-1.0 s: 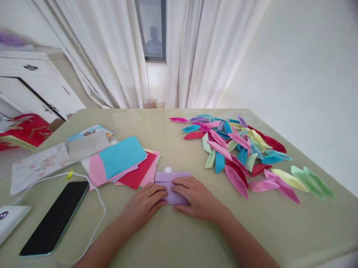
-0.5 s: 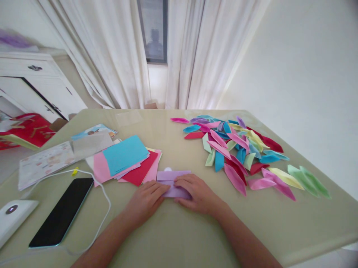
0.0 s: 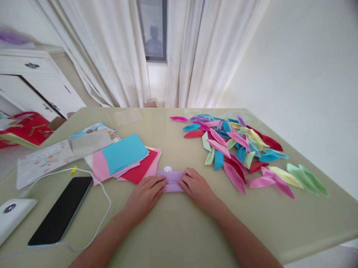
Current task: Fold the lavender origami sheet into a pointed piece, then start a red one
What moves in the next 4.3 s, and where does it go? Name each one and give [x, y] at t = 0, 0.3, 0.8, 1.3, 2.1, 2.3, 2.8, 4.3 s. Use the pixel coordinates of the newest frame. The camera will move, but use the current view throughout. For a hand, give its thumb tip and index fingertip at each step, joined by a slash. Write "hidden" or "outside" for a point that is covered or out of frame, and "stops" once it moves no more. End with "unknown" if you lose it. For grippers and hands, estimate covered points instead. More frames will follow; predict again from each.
lavender origami sheet: [173, 182] [173, 182] [174, 181] [174, 181] [174, 181] [175, 180] [174, 179] [184, 207]
left hand: [164, 187]/[168, 181] [163, 188]/[167, 185] [163, 189]/[167, 183] [165, 192]/[169, 182] [168, 197]/[172, 183] [168, 198]/[171, 183] [167, 198]/[172, 185] [174, 219]/[180, 208]
right hand: [177, 181]/[181, 185] [180, 185]/[183, 185] [184, 182]/[185, 184] [185, 181]/[188, 183] [187, 180]/[191, 182] [189, 178]/[194, 181] [164, 221]/[171, 185] [197, 222]/[191, 208]

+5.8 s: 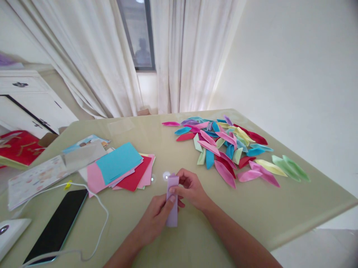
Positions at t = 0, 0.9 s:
right hand: [172, 190]/[178, 184] [185, 174]/[174, 169]

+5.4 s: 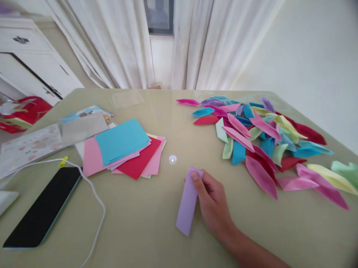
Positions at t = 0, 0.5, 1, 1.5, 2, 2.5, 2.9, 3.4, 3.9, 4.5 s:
lavender origami sheet: [189, 202] [174, 192] [169, 185] [171, 209] [183, 198] [181, 200] [180, 196] [184, 198] [183, 182] [189, 191]
right hand: [194, 173]/[197, 191] [185, 175]/[185, 174] [182, 176]/[182, 164] [180, 210]/[183, 194] [188, 210]/[187, 189] [188, 212]/[187, 194] [193, 196]/[187, 190] [194, 184]/[198, 177] [195, 197]/[192, 173] [200, 174]/[195, 175]

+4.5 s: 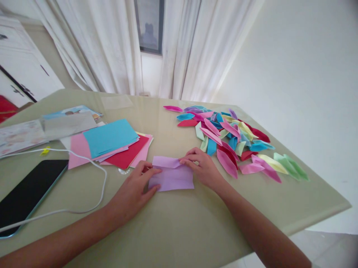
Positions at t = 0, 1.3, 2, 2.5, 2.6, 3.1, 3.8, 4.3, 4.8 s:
lavender origami sheet: [172, 175] [167, 170] stops
left hand: [157, 182]/[161, 171] [166, 200]/[174, 187] [169, 211]/[181, 190] [165, 211]/[183, 200] [163, 211]/[182, 201] [161, 211]/[176, 202] [161, 209]/[179, 194] [166, 210]/[176, 191] [166, 212]/[177, 193]
right hand: [181, 161]/[177, 162] [183, 186]/[177, 186] [183, 184]/[184, 183] [189, 189]/[186, 190] [189, 188]/[186, 189] [182, 187]/[181, 188] [181, 189]/[181, 188] [180, 190]/[179, 188] [183, 192]/[180, 192]

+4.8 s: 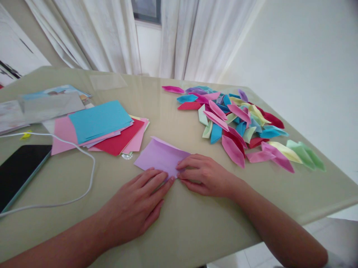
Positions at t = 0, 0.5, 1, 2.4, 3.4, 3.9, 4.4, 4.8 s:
lavender origami sheet: [162, 158] [162, 158] [162, 159] [156, 169] stops
left hand: [163, 201]/[175, 182] [163, 200]/[175, 183] [161, 200]/[175, 182] [149, 216]/[164, 196] [150, 216]/[168, 199] [150, 216]/[169, 196] stops
right hand: [182, 181]/[179, 181] [183, 184]/[180, 183] [179, 185]/[178, 183] [172, 206]/[171, 192] [171, 187]/[176, 185] [170, 185]/[176, 185] [171, 184]/[176, 184] [171, 188]/[174, 182]

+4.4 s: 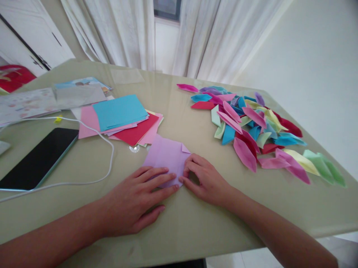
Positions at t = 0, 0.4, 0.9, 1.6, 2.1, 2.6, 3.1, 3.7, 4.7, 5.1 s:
left hand: [160, 205]/[180, 188] [160, 205]/[180, 188] [159, 204]/[179, 190] [162, 195]/[169, 192] [161, 196]/[169, 193] [174, 207]/[185, 185] [177, 209]/[187, 184] [177, 207]/[189, 185] [164, 198]/[178, 180] [154, 184]/[161, 186]
right hand: [181, 179]/[186, 179] [181, 182]/[185, 177] [187, 184]/[182, 182] [193, 171]/[189, 168] [191, 169]/[191, 168] [190, 173]/[191, 168] [187, 173]/[190, 172] [186, 172]/[190, 171] [188, 172]/[185, 171] [176, 191]/[175, 186]

